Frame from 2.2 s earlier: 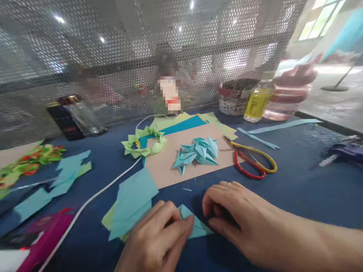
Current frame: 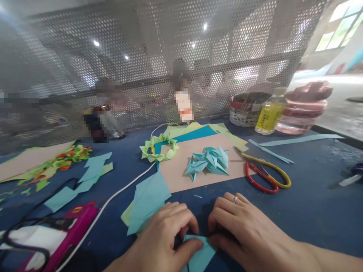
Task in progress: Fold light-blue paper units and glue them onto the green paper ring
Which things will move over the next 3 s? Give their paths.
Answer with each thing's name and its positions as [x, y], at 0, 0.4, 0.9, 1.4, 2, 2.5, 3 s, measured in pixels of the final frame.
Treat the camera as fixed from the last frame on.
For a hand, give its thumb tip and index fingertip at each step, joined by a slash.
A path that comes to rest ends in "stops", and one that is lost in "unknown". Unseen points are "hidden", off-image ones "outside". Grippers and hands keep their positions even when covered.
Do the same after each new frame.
light-blue folded paper unit: [198, 252] [200, 256] [200, 258] [202, 218] [203, 236] [204, 236] [202, 233]
left hand: [193, 236]/[194, 236] [209, 267]/[205, 238] [213, 266]/[203, 254] [188, 223]/[205, 211] [192, 241]/[203, 248] unknown
right hand: [215, 234]/[214, 236] [217, 236]/[216, 238] [213, 235]/[217, 239] [216, 227]/[209, 212] [214, 239]/[208, 245] [214, 239]/[221, 257] [218, 234]/[220, 243]

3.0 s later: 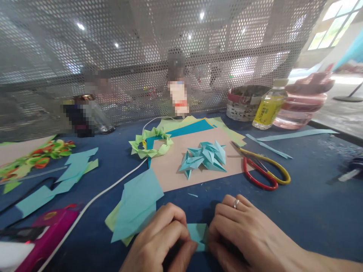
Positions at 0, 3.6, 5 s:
light-blue folded paper unit: [199, 236] [201, 255] [199, 255]
left hand: [182, 236]/[184, 252] outside/[202, 260] [187, 258]/outside
right hand: [216, 236]/[217, 247] [217, 262]/outside outside

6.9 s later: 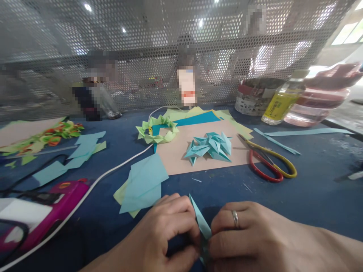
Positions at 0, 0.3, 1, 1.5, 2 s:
left hand: [193, 238]/[197, 251] [193, 239]/[195, 251] [197, 238]/[194, 239] [196, 236]/[192, 239] [180, 225]/[189, 222]
right hand: outside outside/[213, 271] [202, 265]/[214, 266] [203, 263]/[214, 261] [201, 262]/[213, 263]

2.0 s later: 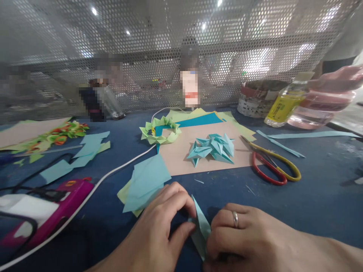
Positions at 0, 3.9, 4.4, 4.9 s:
right hand: [204, 263]/[215, 265] [206, 243]/[209, 229] [216, 215]/[207, 219] [210, 223]/[205, 227]

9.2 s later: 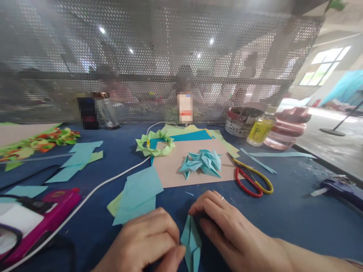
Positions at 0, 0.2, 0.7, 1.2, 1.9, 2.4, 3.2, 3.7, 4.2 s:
light-blue folded paper unit: [191, 242] [191, 241] [190, 240] [191, 244] [193, 235] [188, 218] [188, 219] [204, 185] [214, 161]
left hand: [174, 234]/[173, 262] [175, 225]/[181, 240] [176, 234]/[187, 226] [181, 232]/[188, 225] [185, 222]/[188, 212] [190, 244]/[184, 232] unknown
right hand: [205, 218]/[192, 220] [200, 234]/[204, 229] [192, 250]/[197, 230] [198, 246]/[184, 220] [210, 223]/[201, 237] [211, 209]/[202, 201] [198, 230]/[198, 232] [211, 181]/[213, 192] [221, 152]/[221, 149]

